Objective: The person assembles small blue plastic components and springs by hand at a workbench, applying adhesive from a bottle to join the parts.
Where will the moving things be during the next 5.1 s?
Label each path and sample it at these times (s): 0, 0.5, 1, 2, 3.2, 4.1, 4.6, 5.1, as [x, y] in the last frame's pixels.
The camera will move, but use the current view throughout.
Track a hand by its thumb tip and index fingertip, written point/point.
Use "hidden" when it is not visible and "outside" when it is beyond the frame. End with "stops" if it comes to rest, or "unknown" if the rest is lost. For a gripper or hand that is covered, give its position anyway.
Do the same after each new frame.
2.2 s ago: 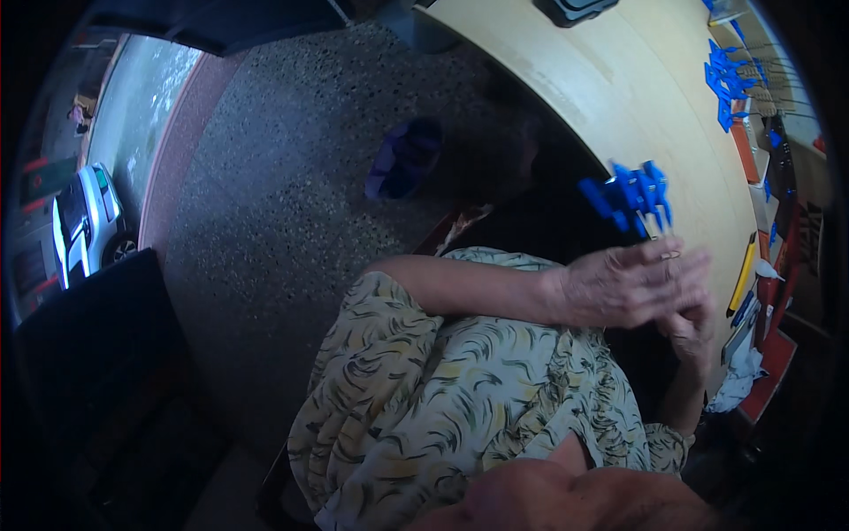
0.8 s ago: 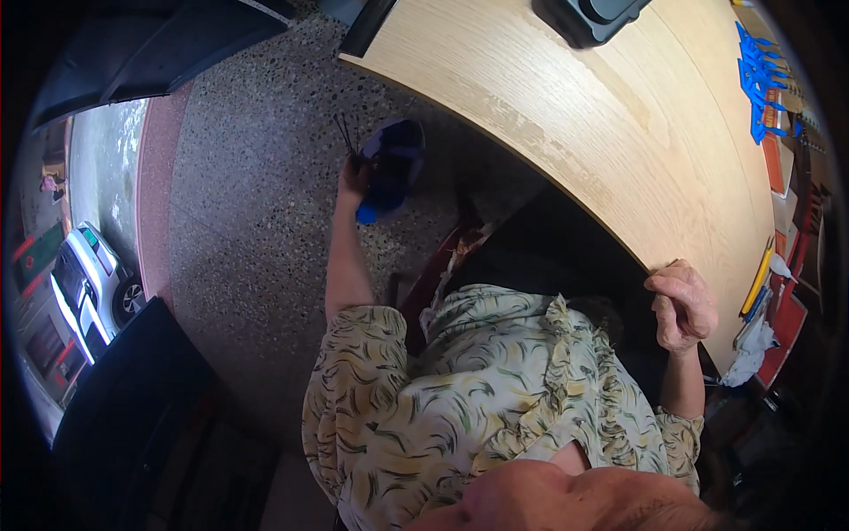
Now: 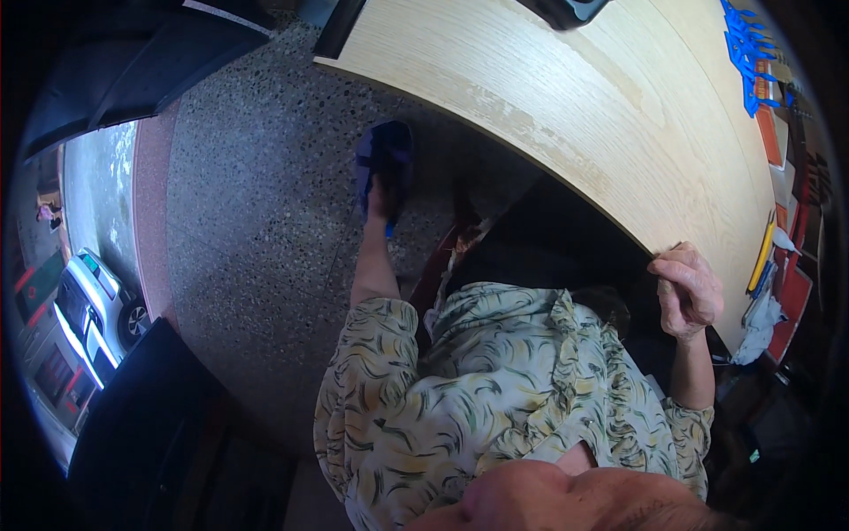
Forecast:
bunch of spring rods with blue bases: [385, 192] [383, 182] [395, 175] [388, 174] hidden hidden hidden hidden
left hand: [389, 179]/[381, 168] [393, 171]/[383, 158] [382, 164]/[370, 154] [449, 207]/[439, 199] unknown
right hand: [662, 272]/[661, 265] [660, 273]/[659, 265] [656, 270]/[655, 261] [651, 271]/[654, 266] [712, 235]/[713, 227] [812, 170]/[805, 155] [804, 175]/[799, 162] [800, 178]/[799, 166]

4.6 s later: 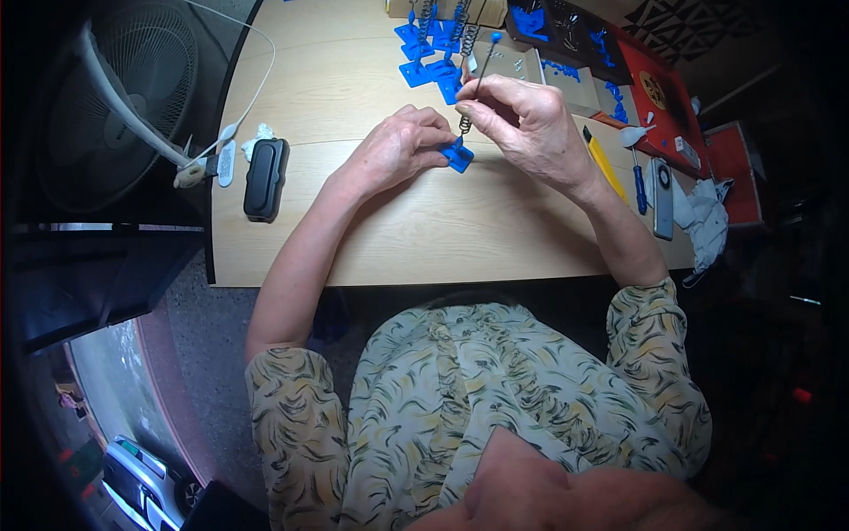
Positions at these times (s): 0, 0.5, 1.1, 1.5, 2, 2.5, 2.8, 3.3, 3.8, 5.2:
spring rod with blue square base: [467, 118] [475, 120] [502, 199] [517, 183] [520, 167] [517, 164] [537, 194] stops
spring rod with blue square base: outside outside outside outside outside outside outside [463, 126] [470, 132] [534, 167]
left hand: [444, 164]/[454, 139] [447, 163]/[457, 141] [440, 164]/[454, 146] [375, 36]/[376, 30] outside outside [370, 16]/[372, 14] [451, 168]/[454, 144] [442, 168]/[452, 146] outside
right hand: [468, 105]/[467, 98] [473, 109]/[471, 100] [539, 227]/[527, 211] [529, 206]/[536, 200] [531, 185]/[539, 180] [527, 183]/[535, 180] [542, 159]/[544, 138] [464, 112]/[460, 106] [474, 122]/[472, 116] [526, 181]/[541, 164]

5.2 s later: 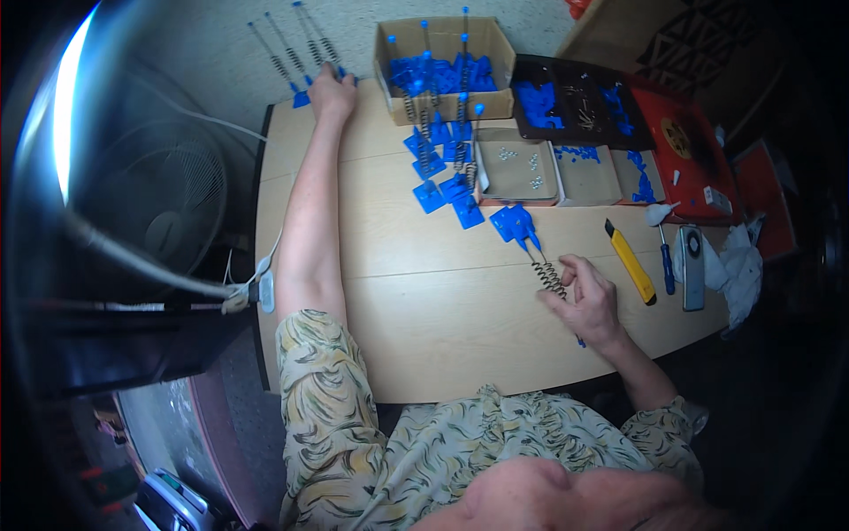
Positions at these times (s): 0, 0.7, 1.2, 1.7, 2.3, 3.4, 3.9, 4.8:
spring rod with blue square base: [543, 276] [570, 289] [571, 298] [522, 303] [436, 302] [461, 295] [564, 273] [551, 278]
spring rod with blue square base: [553, 276] [575, 289] [579, 304] [527, 310] [429, 301] [453, 293] [563, 276] [561, 270]
spring rod with blue square base: [329, 49] [293, 76] [318, 197] [368, 217] [340, 210] [327, 205] [346, 214] [347, 90]
left hand: [345, 75]/[328, 66] [331, 96]/[322, 93] [364, 209]/[370, 194] [388, 236]/[398, 232] [400, 239]/[401, 221] [355, 223]/[380, 211] [341, 213]/[372, 196] [335, 96]/[341, 68]
right hand: [548, 286]/[562, 267] [578, 287]/[561, 293] [581, 302]/[566, 302] [532, 304]/[515, 307] [443, 298]/[429, 301] [467, 300]/[454, 297] [559, 278]/[572, 265] [564, 294]/[573, 280]

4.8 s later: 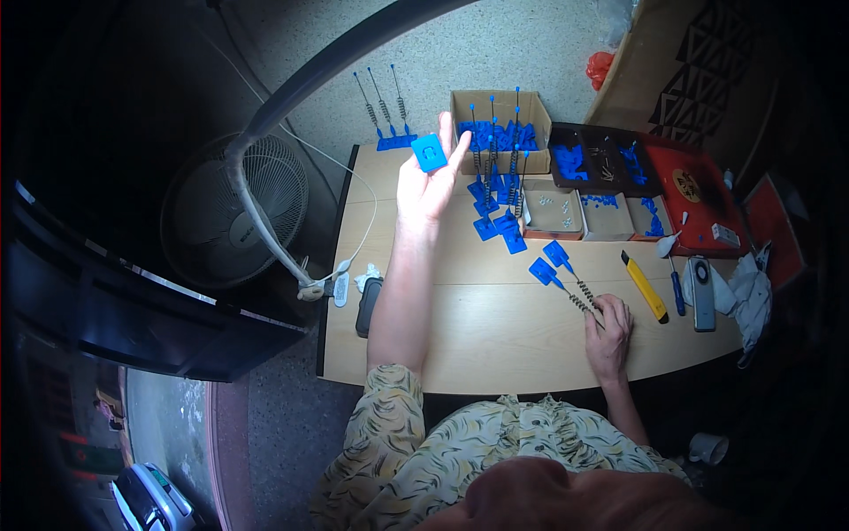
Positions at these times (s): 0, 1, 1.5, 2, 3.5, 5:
spring rod with blue square base: [436, 139] [507, 264] [521, 294] [526, 298] [582, 293] hidden
spring rod with blue square base: [402, 108] [402, 108] hidden hidden [399, 110] [530, 282]
left hand: [425, 143]/[430, 124] [505, 289]/[516, 290] [511, 328]/[518, 294] [509, 324]/[513, 303] [404, 138]/[389, 123] [519, 317]/[526, 299]
right hand: [589, 316]/[597, 302] [587, 287]/[582, 265] [518, 305]/[515, 293] [519, 295]/[518, 289] [591, 308]/[597, 299] [529, 269]/[527, 265]

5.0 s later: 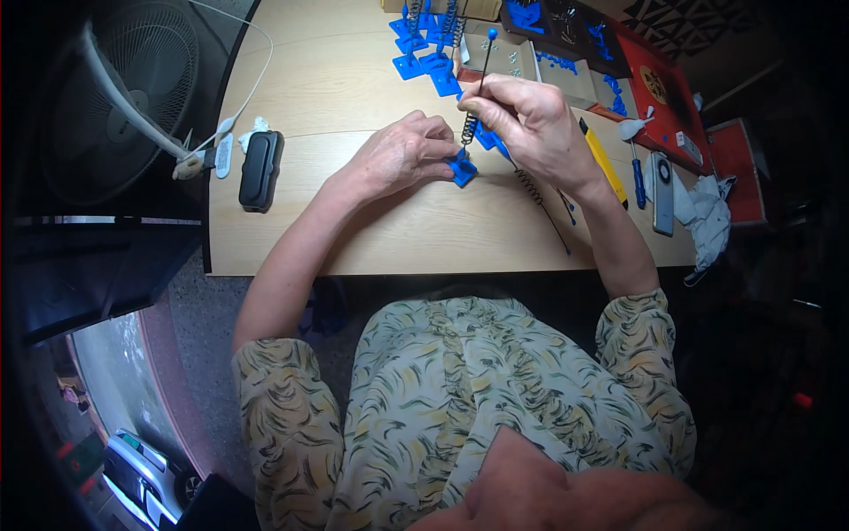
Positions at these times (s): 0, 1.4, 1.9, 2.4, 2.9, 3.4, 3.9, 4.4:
spring rod with blue square base: [470, 126] [521, 190] [520, 156] [532, 146] hidden hidden hidden hidden
spring rod with blue square base: outside outside outside outside [464, 131] [465, 147] [496, 206] [542, 150]
left hand: [450, 176]/[459, 155] [423, 129]/[434, 102] outside outside/[333, 1] [444, 150]/[445, 134] [436, 173]/[449, 150] [433, 173]/[451, 152] [389, 92]/[399, 68]
right hand: [471, 105]/[468, 101] [529, 206]/[535, 196] [541, 172]/[548, 161] [548, 146]/[551, 136] [446, 111]/[455, 106] [470, 139]/[468, 131] [528, 237]/[514, 225] [546, 178]/[550, 159]

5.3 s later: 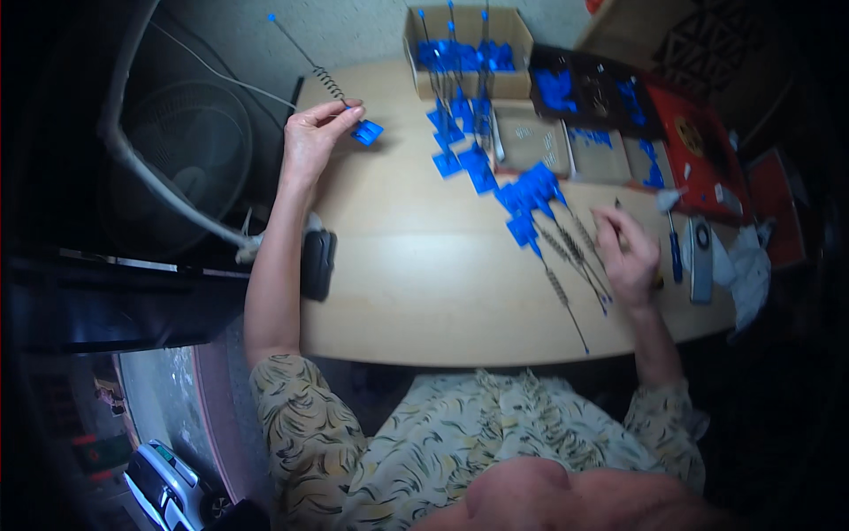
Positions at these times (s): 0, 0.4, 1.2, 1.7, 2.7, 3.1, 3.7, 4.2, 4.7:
spring rod with blue square base: [329, 84] [466, 250] [512, 315] [564, 246] hidden hidden hidden hidden hidden
bunch of spring rods with blue bases: hidden hidden hidden hidden [558, 227] [535, 273] [292, 400] [382, 383] [391, 370]
left hand: [343, 113]/[342, 107] [465, 266]/[463, 247] [455, 280]/[473, 258] [482, 271]/[487, 253] [527, 234]/[543, 216] [551, 298]/[529, 259] [300, 394]/[304, 389] [392, 377]/[395, 379] [398, 366]/[399, 365]
right hand: [595, 216]/[592, 205] [455, 249]/[460, 238] [552, 326]/[537, 322] [569, 267]/[574, 251] [558, 245]/[573, 210] [537, 302]/[538, 266] [432, 366]/[397, 356] [460, 343]/[441, 331] [465, 346]/[446, 335]

